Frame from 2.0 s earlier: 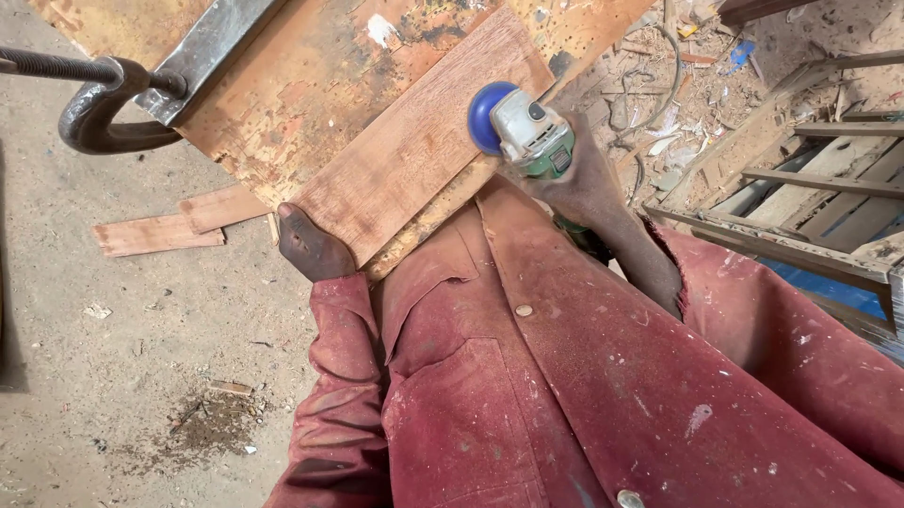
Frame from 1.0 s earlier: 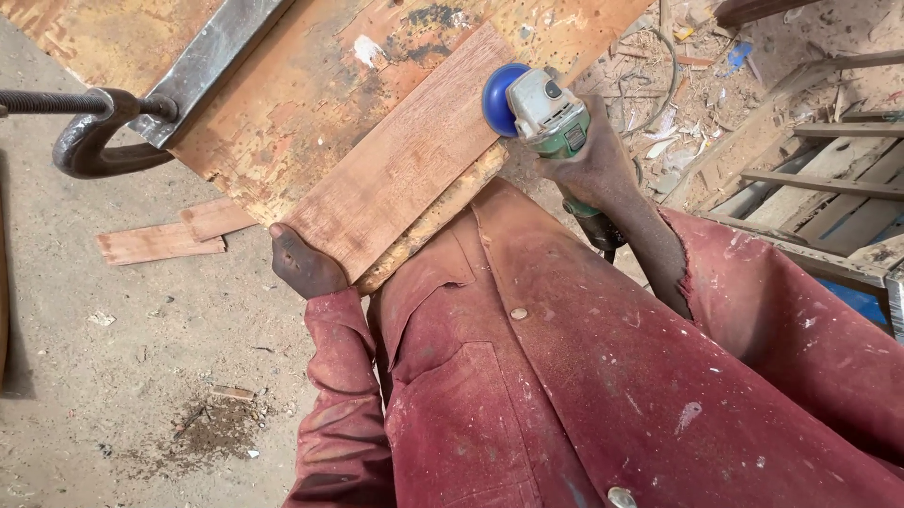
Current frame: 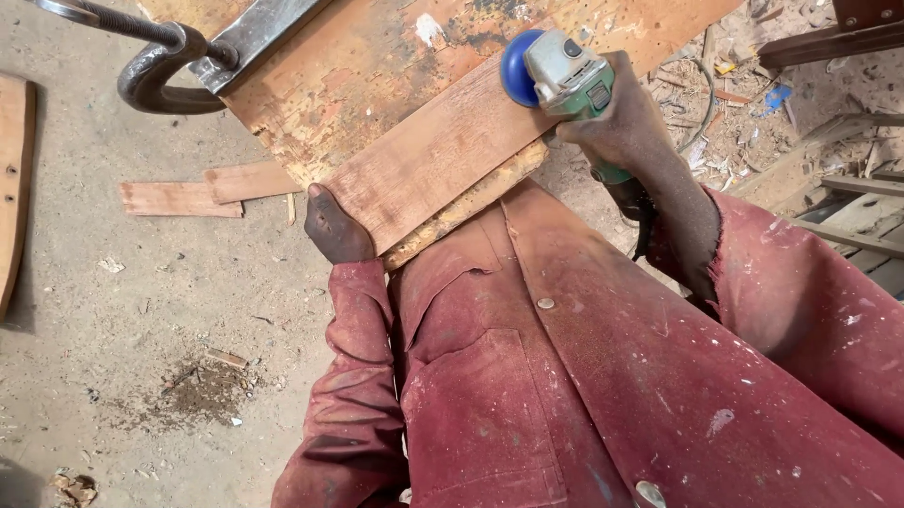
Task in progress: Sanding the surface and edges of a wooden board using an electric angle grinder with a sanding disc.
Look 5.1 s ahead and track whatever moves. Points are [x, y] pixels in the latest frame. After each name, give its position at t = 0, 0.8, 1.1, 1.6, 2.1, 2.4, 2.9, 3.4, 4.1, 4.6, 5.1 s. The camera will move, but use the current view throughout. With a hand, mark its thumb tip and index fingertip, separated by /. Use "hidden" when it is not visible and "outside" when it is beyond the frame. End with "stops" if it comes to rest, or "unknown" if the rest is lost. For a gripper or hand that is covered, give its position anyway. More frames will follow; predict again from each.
thin curved wooden board: [435, 152] [467, 133] [473, 129] [494, 115] [482, 124] [466, 157] [470, 127] [427, 171] [409, 138] [381, 119] [387, 116]
green angle grinder with blue disc: [582, 96] [716, 115] [716, 145] [596, 183] [653, 83] [588, 128] [537, 160] [693, 26] [516, 161] [477, 173] [672, 38]
left hand: [311, 190]/[333, 216] [402, 205]/[319, 180] [400, 240]/[350, 157] [421, 246]/[386, 182] [424, 249]/[391, 193] [411, 265]/[406, 219] [402, 263]/[409, 224] [293, 254]/[356, 251] [303, 204]/[286, 186] [299, 210]/[297, 198] [304, 203]/[311, 207]
right hand: [564, 135]/[593, 75] [689, 124]/[736, 83] [678, 154]/[729, 113] [598, 230]/[596, 139] [635, 136]/[661, 36] [564, 185]/[585, 87] [541, 202]/[536, 115] [661, 57]/outside [526, 205]/[523, 118] [489, 218]/[483, 124] [634, 76]/outside

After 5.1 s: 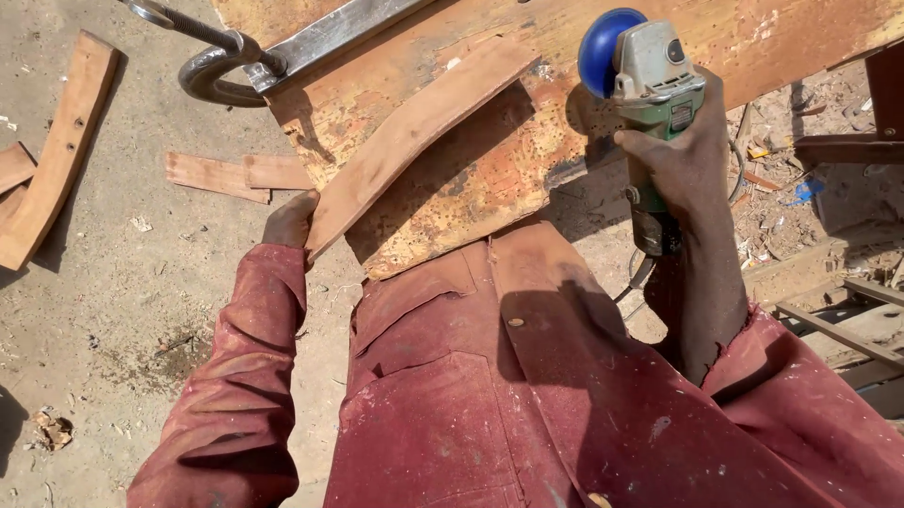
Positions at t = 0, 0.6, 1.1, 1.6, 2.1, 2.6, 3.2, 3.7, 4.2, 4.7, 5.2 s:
thin curved wooden board: [407, 133] [459, 122] [417, 82] [426, 152] [423, 160] [415, 159] [410, 164] [411, 162] [418, 160] [421, 157] [428, 148]
green angle grinder with blue disc: [658, 110] [725, 219] [717, 208] [573, 176] [515, 168] [482, 168] [483, 136] [466, 130] [492, 134] [540, 108] [491, 181]
left hand: [315, 195]/[321, 201] [479, 152]/[431, 103] [347, 132]/[346, 131] [329, 210]/[332, 207] [314, 198]/[325, 216] [309, 195]/[316, 228] [309, 197]/[319, 225] [310, 195]/[319, 228] [309, 193]/[313, 227] [310, 191]/[313, 226] [311, 193]/[320, 211]
right hand: [620, 137]/[680, 71] [693, 222]/[751, 201] [680, 213]/[738, 186] [550, 217]/[592, 146] [506, 209]/[533, 144] [481, 210]/[497, 142] [467, 178]/[497, 114] [453, 169]/[477, 101] [482, 174]/[506, 112] [524, 141]/[557, 83] [484, 221]/[505, 162]

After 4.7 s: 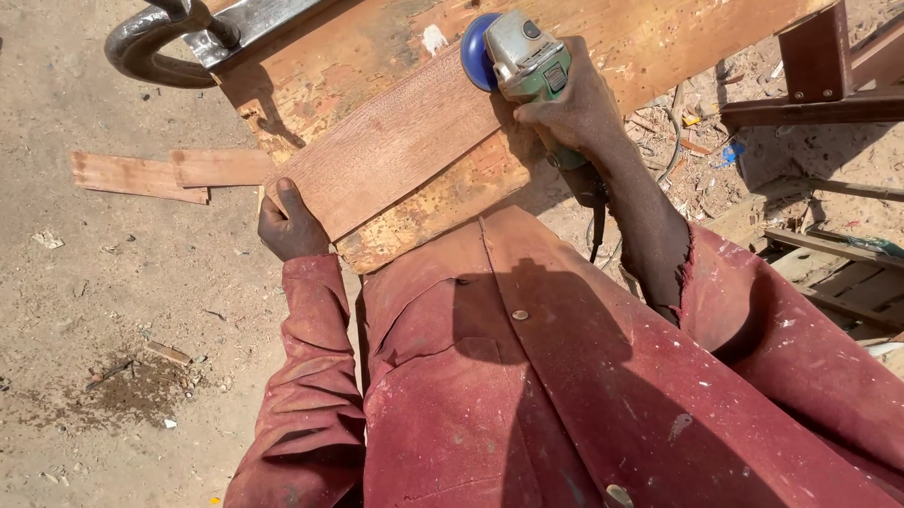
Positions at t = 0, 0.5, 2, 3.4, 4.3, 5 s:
thin curved wooden board: [401, 138] [404, 128] [427, 165] [403, 179] [363, 169] [359, 169]
green angle grinder with blue disc: [535, 76] [490, 158] [580, 139] [603, 89] [438, 153] [513, 155]
left hand: [281, 183]/[286, 223] [279, 186]/[290, 206] [376, 302]/[358, 233] [318, 294]/[311, 314] [223, 219]/[239, 230] [218, 215]/[238, 230]
right hand: [522, 113]/[550, 50] [486, 201]/[502, 136] [568, 192]/[594, 107] [580, 132]/[618, 50] [451, 193]/[452, 130] [499, 195]/[530, 133]

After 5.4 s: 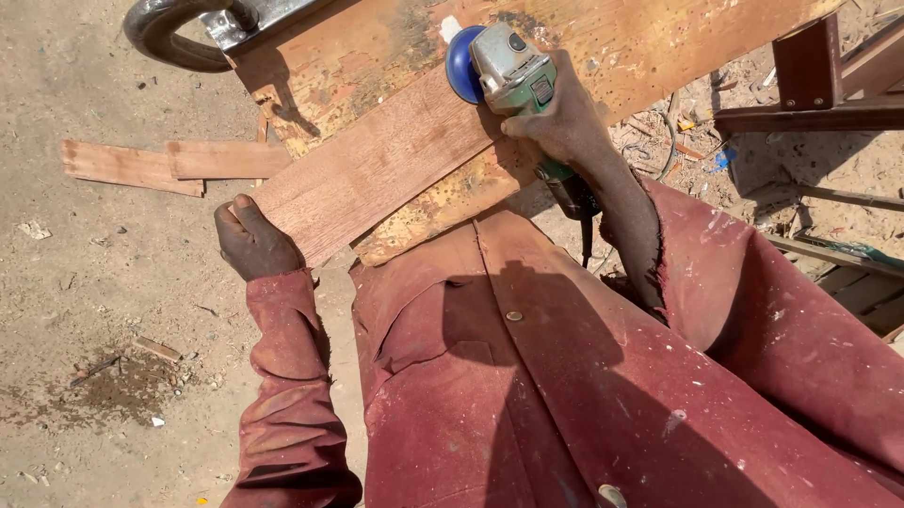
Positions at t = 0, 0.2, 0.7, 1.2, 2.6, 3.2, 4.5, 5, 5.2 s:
thin curved wooden board: [384, 155] [379, 158] [388, 159] [378, 160] [373, 176] [391, 156] [433, 179] [432, 184] [425, 187]
green angle grinder with blue disc: [523, 87] [544, 146] [532, 100] [534, 165] [456, 154] [535, 113] [625, 120] [634, 112] [592, 133]
left hand: [235, 201]/[253, 221] [239, 201]/[253, 215] [240, 200]/[255, 216] [234, 201]/[251, 216] [222, 209]/[248, 230] [370, 281]/[265, 178] [356, 315]/[351, 243] [358, 316]/[364, 254] [353, 314]/[374, 263]
right hand: [504, 123]/[532, 65] [529, 185]/[558, 132] [512, 146]/[540, 86] [520, 208]/[549, 152] [450, 198]/[475, 131] [514, 148]/[544, 102] [601, 165]/[638, 76] [615, 159]/[638, 75] [575, 186]/[600, 90]

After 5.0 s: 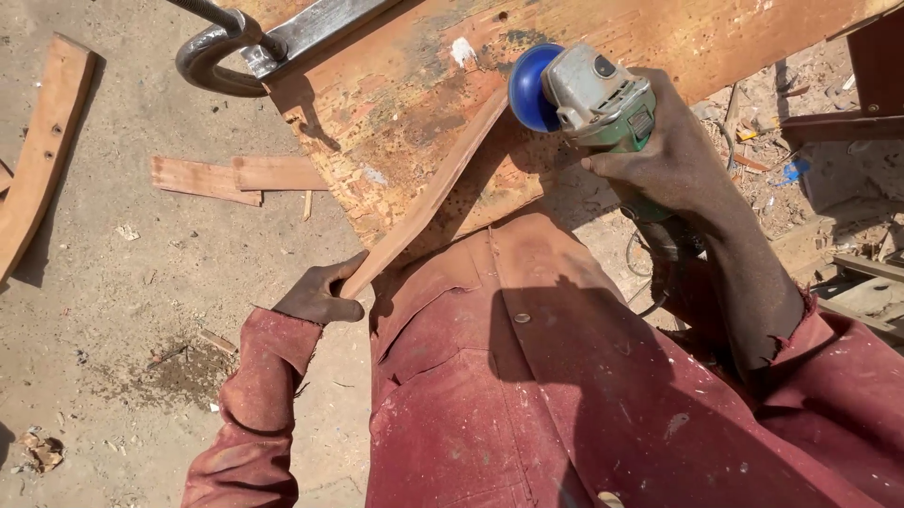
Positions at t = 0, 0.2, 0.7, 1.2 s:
thin curved wooden board: [438, 189] [431, 192] [432, 184] [237, 286]
green angle grinder with blue disc: [613, 116] [567, 137] [591, 51] [688, 99]
left hand: [361, 311]/[373, 254] [358, 309]/[383, 263] [371, 318]/[390, 299] [303, 335]/[301, 332]
right hand: [593, 162]/[618, 79] [551, 189]/[575, 95] [566, 95]/[596, 12] [653, 120]/[694, 80]

